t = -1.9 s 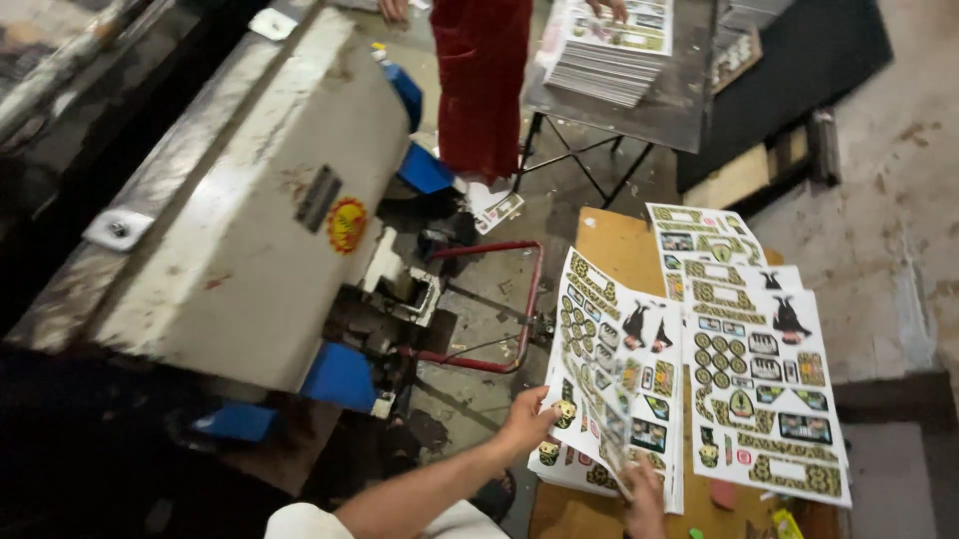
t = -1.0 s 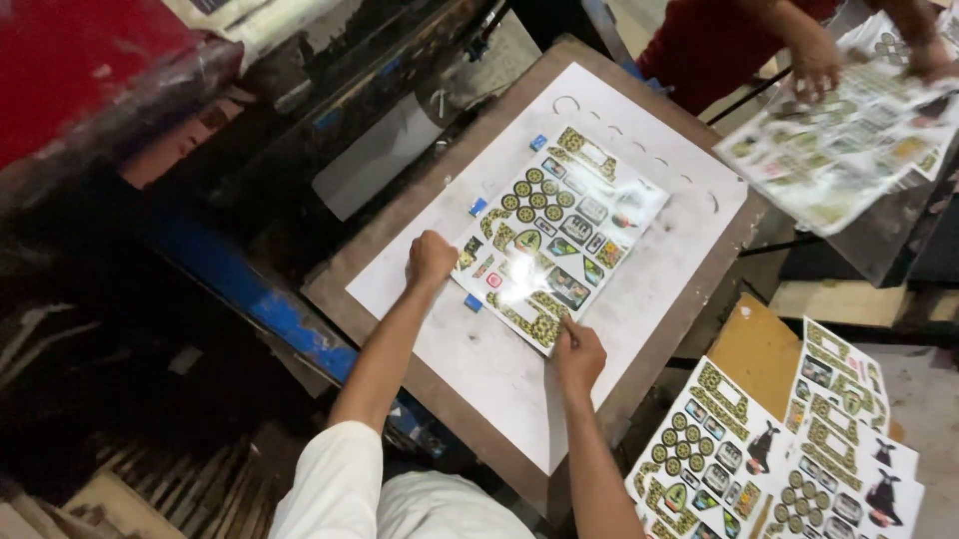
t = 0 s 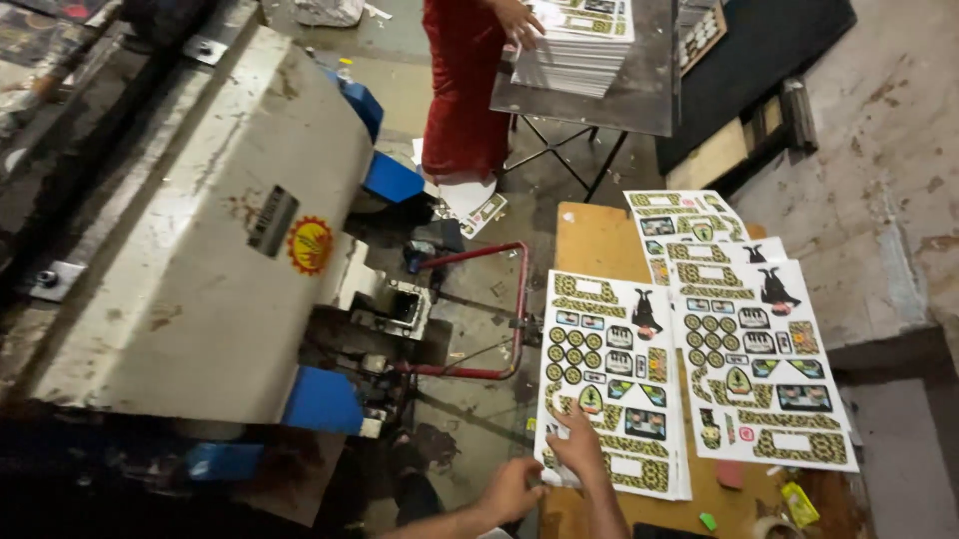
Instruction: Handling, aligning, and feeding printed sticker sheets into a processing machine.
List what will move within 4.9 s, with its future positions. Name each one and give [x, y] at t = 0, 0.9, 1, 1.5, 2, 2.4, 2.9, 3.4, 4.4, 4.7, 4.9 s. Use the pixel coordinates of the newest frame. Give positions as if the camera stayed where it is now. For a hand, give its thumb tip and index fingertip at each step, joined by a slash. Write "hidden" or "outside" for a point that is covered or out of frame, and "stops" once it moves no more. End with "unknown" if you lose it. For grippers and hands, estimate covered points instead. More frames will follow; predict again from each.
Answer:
printed sticker sheet: [611, 382] [531, 287] [479, 261] [396, 238] [566, 12] stops
printed sticker sheet: hidden [610, 362] [610, 362] [610, 362] [610, 362] [610, 362] [624, 389] [492, 317] outside stops
left hand: [547, 484]/[541, 473] [444, 369]/[446, 373] [386, 352]/[395, 354] [273, 295]/[273, 299] [317, 377]/[328, 378] [528, 494]/[529, 487] [562, 452]/[567, 451] [431, 392]/[446, 393] [239, 386]/[254, 388] [471, 487]/[469, 484] [511, 525]/[505, 527]
right hand: [545, 436]/[554, 406] [566, 377]/[551, 368] [527, 344]/[518, 328] [396, 314]/[404, 284] [525, 410]/[543, 378] [536, 448]/[557, 413] [652, 487]/[667, 468] [549, 397]/[537, 384] [511, 396]/[515, 374] [546, 463]/[573, 424] [541, 474]/[555, 436]

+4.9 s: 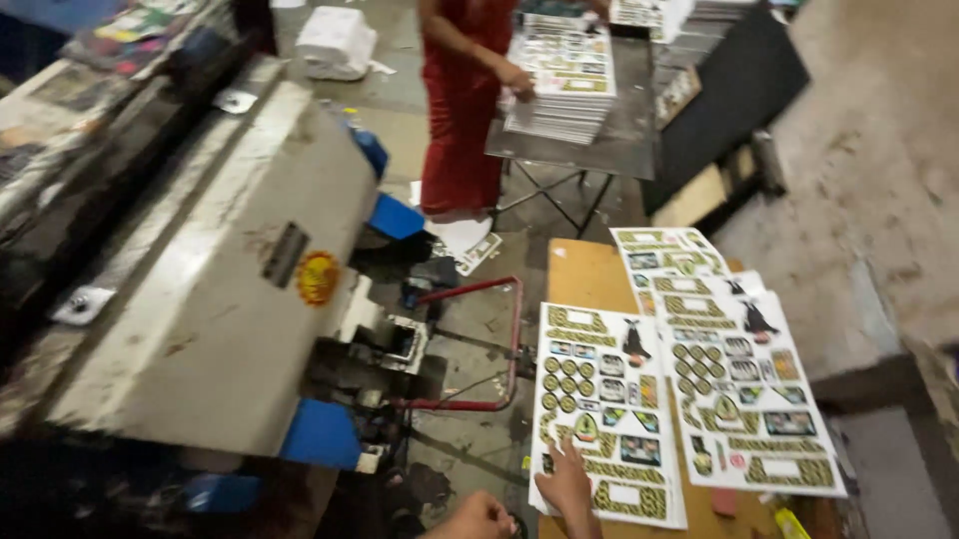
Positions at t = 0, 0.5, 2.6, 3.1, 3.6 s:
printed sticker sheet: [607, 407] [607, 419] hidden hidden [328, 212]
printed sticker sheet: hidden hidden [591, 355] [491, 292] [427, 252]
left hand: [512, 518]/[506, 522] [566, 455]/[572, 454] unknown
right hand: [540, 474]/[554, 439] [635, 498]/[656, 484] unknown

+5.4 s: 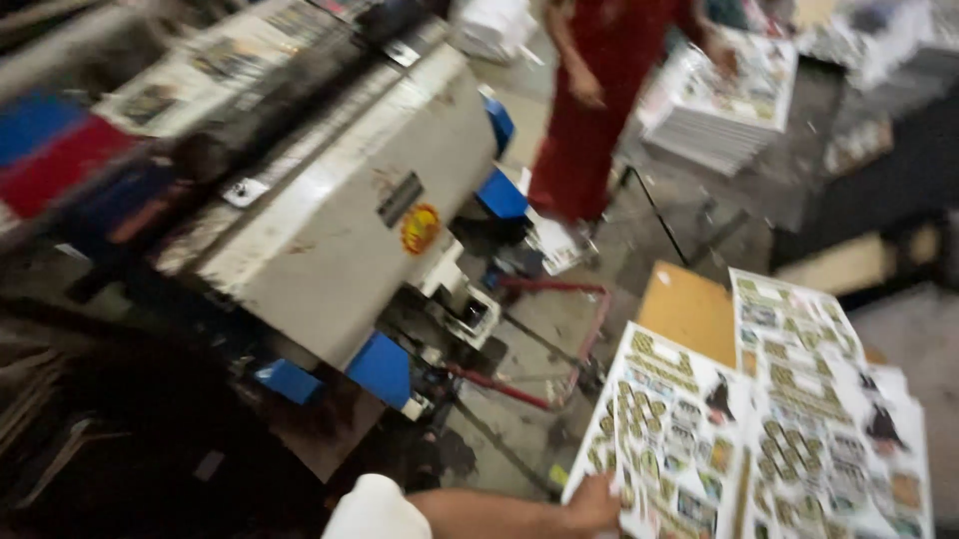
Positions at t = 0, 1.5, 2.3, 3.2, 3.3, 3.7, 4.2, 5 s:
printed sticker sheet: [677, 442] [446, 157] stops
printed sticker sheet: hidden [686, 408] [701, 445] [532, 239] [514, 226] [467, 224] hidden hidden
left hand: [623, 499]/[613, 483] [396, 276]/[398, 274] [615, 503]/[611, 495] [442, 293]/[442, 302] [429, 269]/[424, 275] [377, 266]/[365, 263] [526, 421]/[528, 421] [600, 461]/[605, 454]

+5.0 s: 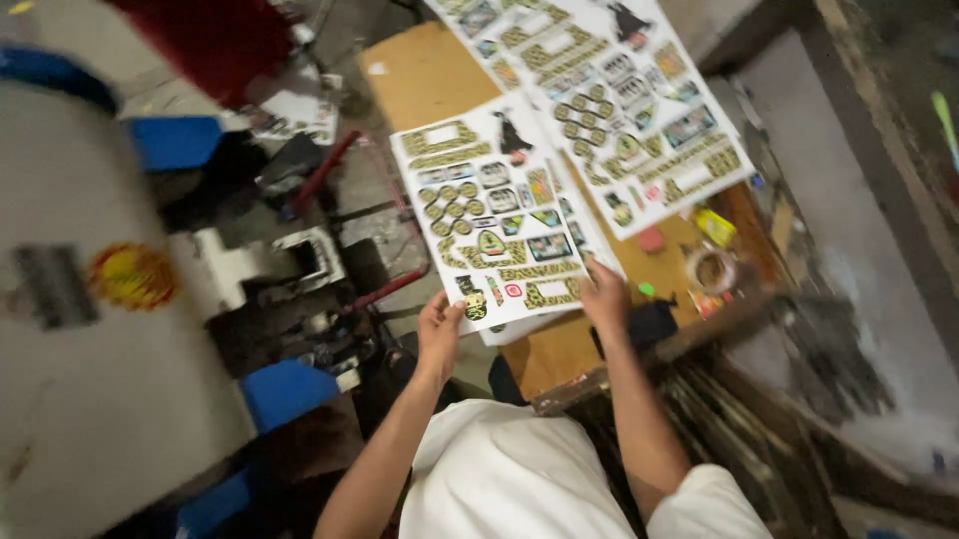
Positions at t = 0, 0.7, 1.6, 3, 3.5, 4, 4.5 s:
printed sticker sheet: [491, 213] [173, 217] hidden outside stops
printed sticker sheet: hidden [507, 229] [507, 229] [221, 242] [152, 263] outside outside
left hand: [463, 303]/[465, 290] [145, 357]/[158, 359] [342, 391]/[348, 382] [209, 386]/[231, 381] [118, 381]/[117, 387] [124, 474]/[146, 455] [491, 350]/[486, 339]
right hand: [576, 280]/[583, 258] [273, 278]/[260, 253] [464, 333]/[470, 283] [353, 283]/[342, 260] [230, 330]/[214, 300] [448, 318]/[448, 280] [487, 331]/[486, 291]

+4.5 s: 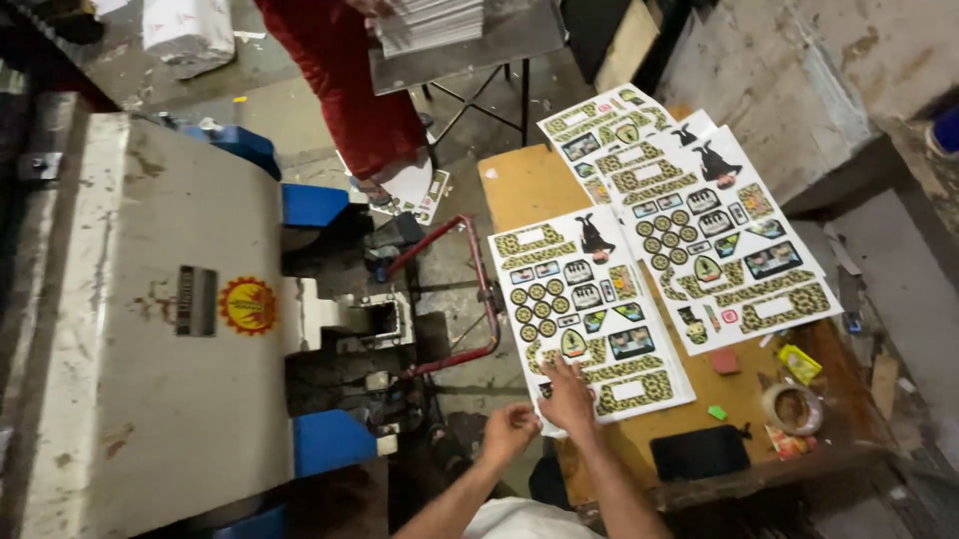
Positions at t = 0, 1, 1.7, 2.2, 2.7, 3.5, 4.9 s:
printed sticker sheet: [587, 317] [363, 259] [250, 307] hidden hidden outside outside
printed sticker sheet: hidden [587, 301] [587, 301] [587, 301] [603, 322] [362, 277] hidden
left hand: [538, 422]/[534, 410] [312, 384]/[330, 382] [198, 403]/[201, 408] [519, 425]/[518, 420] [585, 395]/[583, 395] [327, 375]/[336, 389] [557, 437]/[559, 439]
right hand: [537, 401]/[543, 362] [456, 315]/[447, 296] [395, 337]/[383, 318] [551, 397]/[559, 352] [584, 377]/[594, 351] [456, 319]/[447, 302] [564, 403]/[568, 366]

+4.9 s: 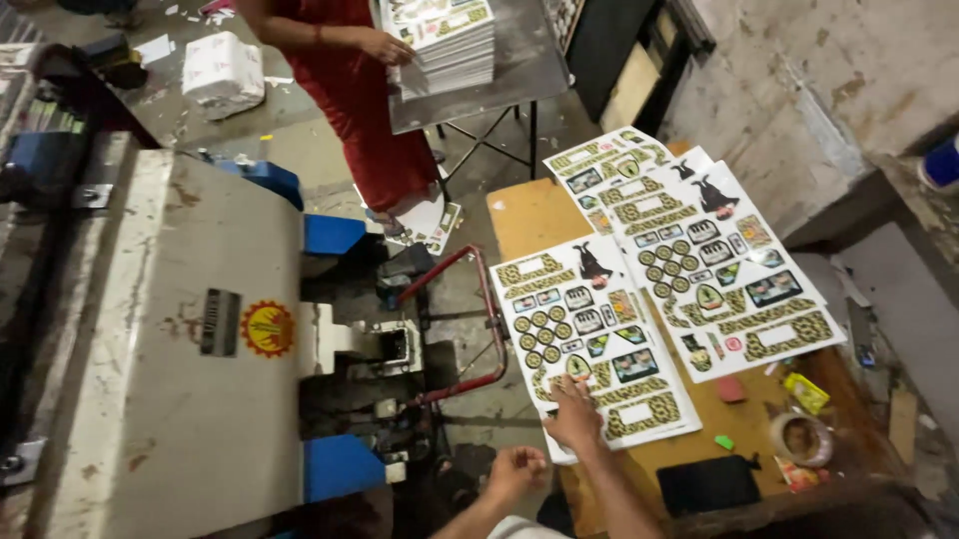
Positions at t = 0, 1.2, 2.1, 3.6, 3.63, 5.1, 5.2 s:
printed sticker sheet: [592, 344] [339, 281] hidden [214, 281] [214, 281] hidden hidden
printed sticker sheet: hidden [569, 343] [569, 343] [314, 296] [311, 289] hidden hidden
printed sticker sheet: hidden hidden hidden [568, 344] [568, 344] [568, 344] [580, 367]
left hand: [543, 457]/[545, 459] [279, 372]/[287, 378] [394, 464]/[401, 460] [283, 407]/[294, 411] [277, 400]/[287, 405] [554, 473]/[545, 462] [556, 452]/[549, 447]
right hand: [550, 421]/[555, 382] [405, 326]/[405, 305] [536, 415]/[551, 379] [401, 361]/[400, 336] [389, 357]/[389, 330] [536, 437]/[537, 400] [551, 432]/[556, 399]

